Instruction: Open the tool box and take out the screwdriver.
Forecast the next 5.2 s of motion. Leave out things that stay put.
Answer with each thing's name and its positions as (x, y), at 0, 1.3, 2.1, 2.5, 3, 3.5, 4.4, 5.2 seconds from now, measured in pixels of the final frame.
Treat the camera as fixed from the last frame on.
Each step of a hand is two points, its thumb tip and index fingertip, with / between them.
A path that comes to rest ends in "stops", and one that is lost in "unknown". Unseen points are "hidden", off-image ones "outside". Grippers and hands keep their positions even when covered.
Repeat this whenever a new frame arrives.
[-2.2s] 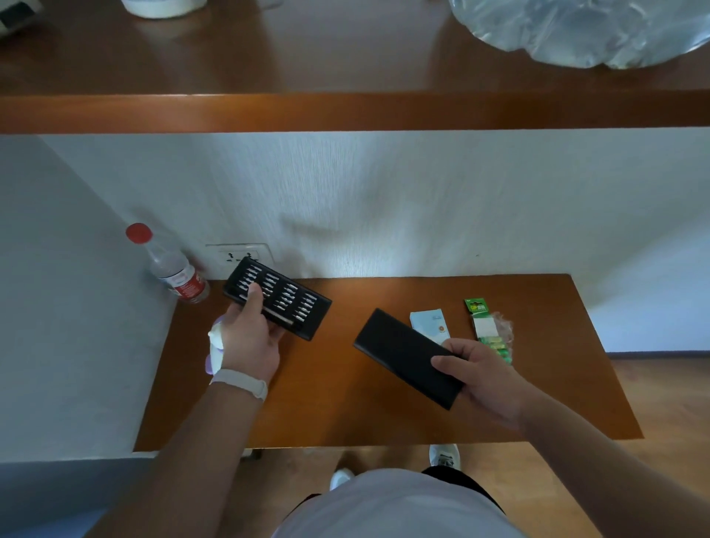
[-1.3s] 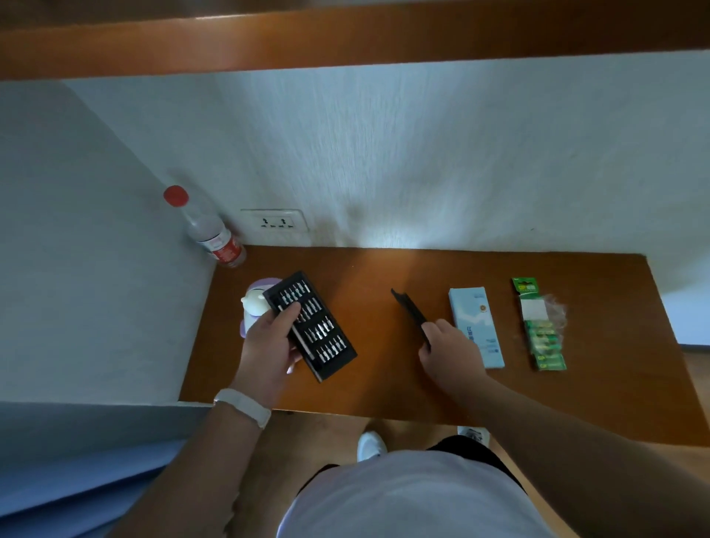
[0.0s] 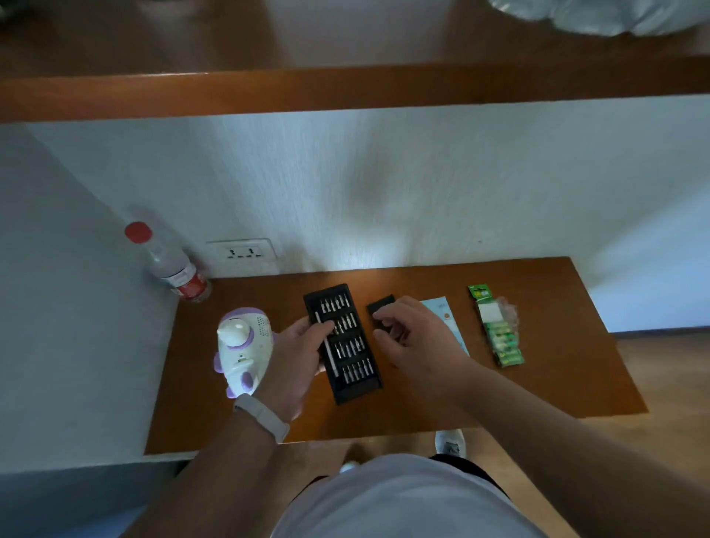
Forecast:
black screwdriver bit tray: (343, 343) (501, 325) (521, 317) (517, 337) (539, 340) (543, 330) (504, 308) (520, 308)
silver screwdriver handle: (326, 345) (477, 321) (495, 312) (494, 333) (513, 334) (516, 325) (478, 306) (492, 310)
left hand: (329, 323)/(341, 319) (488, 305)/(489, 299) (499, 296)/(508, 295) (497, 318)/(503, 315) (515, 320)/(523, 317) (520, 309)/(528, 305) (480, 289)/(492, 282) (490, 290)/(482, 264)
right hand: (375, 332)/(371, 323) (503, 307)/(489, 309) (536, 299)/(534, 304) (526, 313)/(508, 316) (541, 314)/(531, 315) (544, 300)/(526, 304) (514, 302)/(514, 294) (501, 290)/(489, 293)

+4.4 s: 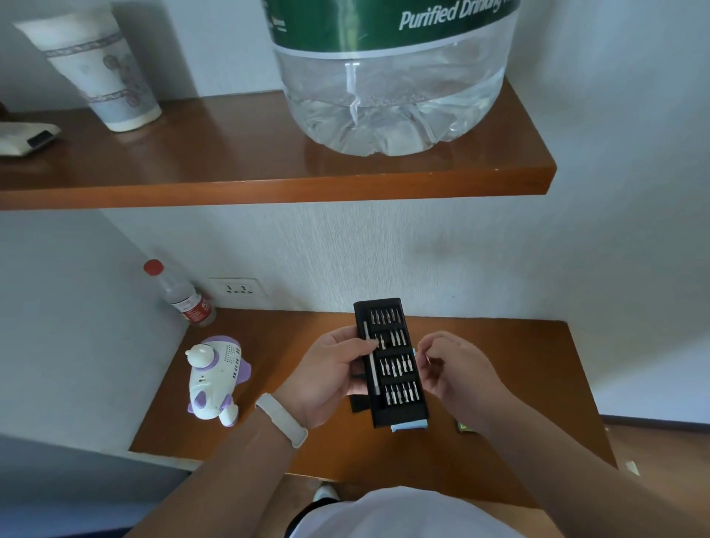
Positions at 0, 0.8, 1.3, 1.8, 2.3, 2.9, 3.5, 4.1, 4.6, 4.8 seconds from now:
black screwdriver bit tray: (390, 363) (403, 365) (403, 371) (399, 357) (392, 360) (391, 354) (343, 374) (323, 387) stops
silver screwdriver handle: (372, 358) (382, 364) (382, 372) (380, 368) (374, 371) (370, 367) (282, 360) (232, 382) (238, 381) (243, 376)
left hand: (374, 343)/(391, 338) (381, 344)/(379, 320) (378, 346)/(377, 331) (379, 341)/(379, 325) (377, 342)/(370, 335) (379, 352)/(378, 355) (283, 346)/(286, 338) (236, 367)/(237, 364) (243, 368)/(244, 360) (247, 359)/(254, 352)
right hand: (426, 360)/(419, 352) (393, 346)/(383, 348) (393, 353)/(387, 363) (392, 341)/(389, 353) (384, 344)/(379, 355) (385, 339)/(379, 350) (337, 361)/(336, 375) (315, 378)/(320, 393) (321, 377)/(331, 388) (331, 382)/(331, 388)

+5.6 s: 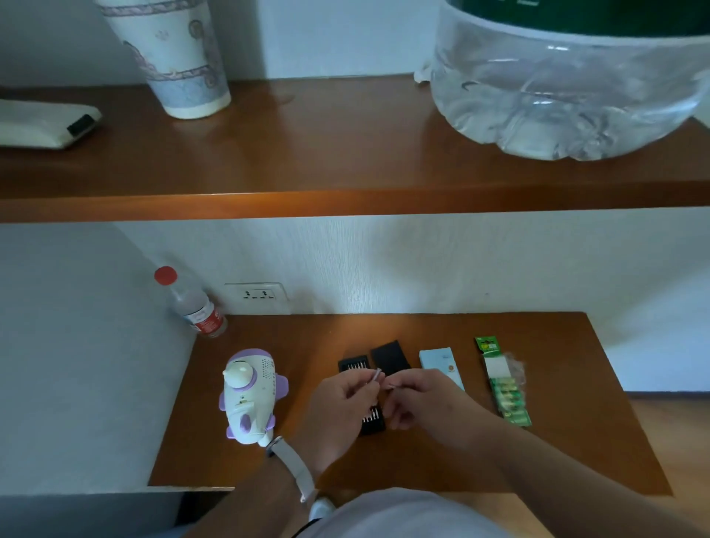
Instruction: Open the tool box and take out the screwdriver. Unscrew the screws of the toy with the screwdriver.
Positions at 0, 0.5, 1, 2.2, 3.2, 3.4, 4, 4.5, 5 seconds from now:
silver screwdriver handle: (373, 382) (385, 395) hidden (233, 416) (283, 382) (287, 383) (278, 370) (293, 362) (283, 413)
small screwdriver bit: (383, 382) (395, 392) hidden hidden (273, 354) (276, 358) (264, 339) (269, 342) (235, 400)
white and purple toy: (251, 396) (251, 396) (251, 396) (251, 396) (252, 395) (260, 394) (253, 387) (232, 359) (207, 373)
tiny metal screw: hidden hidden hidden hidden hidden hidden hidden (252, 356) (238, 378)
left hand: (378, 380)/(395, 378) (394, 393)/(405, 399) (391, 392)/(400, 397) (224, 405)/(227, 397) (240, 396)/(253, 387) (252, 398)/(266, 389) (240, 380)/(263, 367) (223, 362)/(248, 337) (196, 394)/(216, 336)
right hand: (395, 392)/(377, 400) (397, 391)/(394, 396) (383, 393)/(385, 406) (228, 420)/(232, 442) (282, 378)/(275, 391) (283, 381)/(281, 393) (277, 365)/(272, 385) (290, 362)/(287, 387) (268, 412)/(273, 431)

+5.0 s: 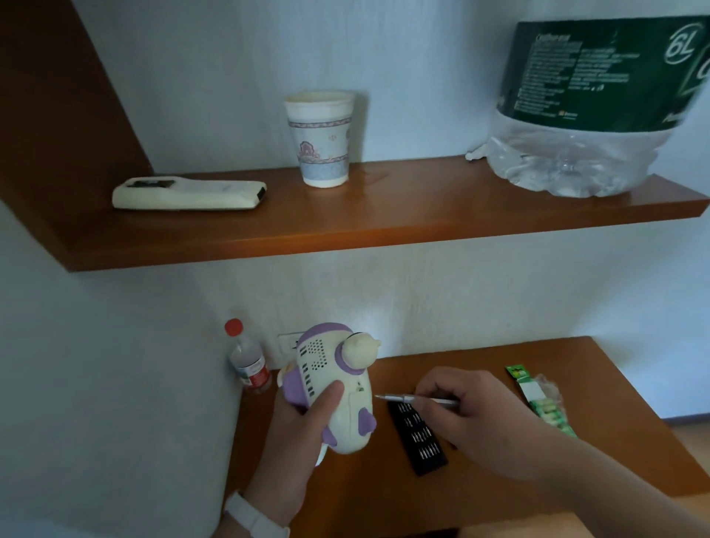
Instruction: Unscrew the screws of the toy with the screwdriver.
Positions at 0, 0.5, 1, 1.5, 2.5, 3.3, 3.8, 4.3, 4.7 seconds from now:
silver screwdriver handle: (425, 400) (408, 388) (399, 380) (411, 388) (420, 391) (413, 390) (407, 386) (418, 370) (453, 351)
small screwdriver bit: (380, 397) (364, 384) (355, 378) (369, 387) (383, 394) (378, 396) (376, 390) (390, 378) (439, 355)
white and purple toy: (334, 387) (323, 382) (320, 377) (335, 387) (346, 390) (341, 389) (339, 386) (353, 378) (401, 360)
tiny metal screw: (362, 389) (353, 384) (351, 379) (365, 388) hidden hidden hidden hidden hidden
left hand: (342, 399)/(325, 361) (332, 390)/(310, 352) (334, 376)/(312, 347) (351, 388)/(334, 360) (364, 400)/(327, 372) (358, 398)/(321, 370) (357, 395)/(321, 368) (372, 385)/(331, 362) (423, 363)/(377, 351)
right hand: (412, 402)/(420, 417) (397, 392)/(401, 406) (390, 386)/(392, 393) (402, 393)/(405, 403) (411, 394)/(414, 402) (401, 391)/(413, 406) (395, 378)/(422, 399) (405, 371)/(427, 375) (446, 334)/(484, 349)

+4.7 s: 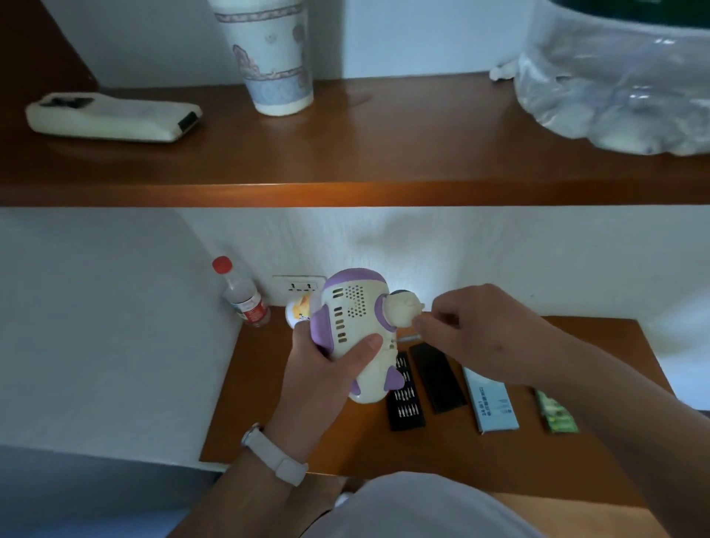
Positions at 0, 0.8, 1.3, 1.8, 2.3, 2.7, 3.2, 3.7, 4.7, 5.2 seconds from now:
silver screwdriver handle: (417, 337) (469, 330) (453, 322) (443, 318) (429, 318) (434, 316) (433, 318) (432, 317) (437, 315) (431, 317)
small screwdriver bit: (399, 339) (435, 336) (419, 329) (409, 325) (402, 322) (399, 321) (400, 322) (400, 321) (402, 320) (389, 317)
white and purple toy: (358, 335) (387, 330) (373, 325) (367, 321) (359, 318) (357, 319) (358, 320) (358, 319) (359, 318) (346, 321)
left hand: (377, 345)/(343, 317) (417, 334)/(365, 313) (395, 332)/(353, 306) (385, 328)/(352, 302) (378, 323)/(345, 301) (376, 327)/(343, 300) (375, 328)/(345, 302) (375, 326)/(341, 301) (376, 326)/(342, 299) (361, 325)/(338, 302)
right hand: (413, 316)/(455, 341) (450, 319)/(482, 343) (432, 326)/(452, 325) (420, 315)/(442, 322) (420, 296)/(430, 319) (415, 317)/(411, 311) (415, 309)/(416, 319) (418, 302)/(414, 316) (417, 309)/(414, 315) (420, 315)/(412, 317)

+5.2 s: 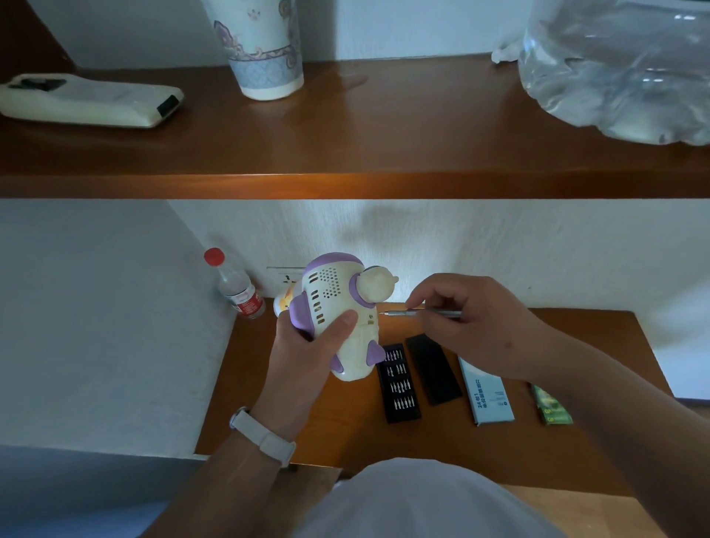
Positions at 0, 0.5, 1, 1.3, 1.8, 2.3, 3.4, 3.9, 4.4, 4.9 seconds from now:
silver screwdriver handle: (426, 313) (401, 328) (359, 364) (357, 374) (357, 376) (368, 398) (368, 398) (368, 398) (368, 398) hidden
small screwdriver bit: (383, 313) (387, 310) (343, 356) (351, 362) (351, 363) hidden hidden hidden hidden hidden
white and purple toy: (338, 316) (300, 324) (265, 332) (247, 342) (246, 345) (296, 331) (383, 337) (385, 334) (370, 335) (365, 340)
tiny metal screw: (374, 317) (329, 324) (294, 334) (276, 345) (274, 346) (326, 332) hidden hidden (429, 334) hidden
left hand: (353, 321)/(331, 296) (304, 327)/(286, 302) (267, 336)/(260, 310) (248, 348)/(246, 320) (247, 349)/(244, 322) (307, 336)/(299, 310) (408, 344)/(366, 327) (408, 338)/(369, 326) (381, 336)/(360, 325) (376, 341)/(364, 329)
right hand: (415, 310)/(406, 313) (406, 342)/(390, 340) (356, 363)/(354, 369) (357, 378)/(357, 380) (353, 378)/(360, 379) (357, 336)/(356, 341) (416, 339)/(417, 345) (419, 338)/(419, 345) (430, 339)/(430, 341) (433, 371)/(438, 373)

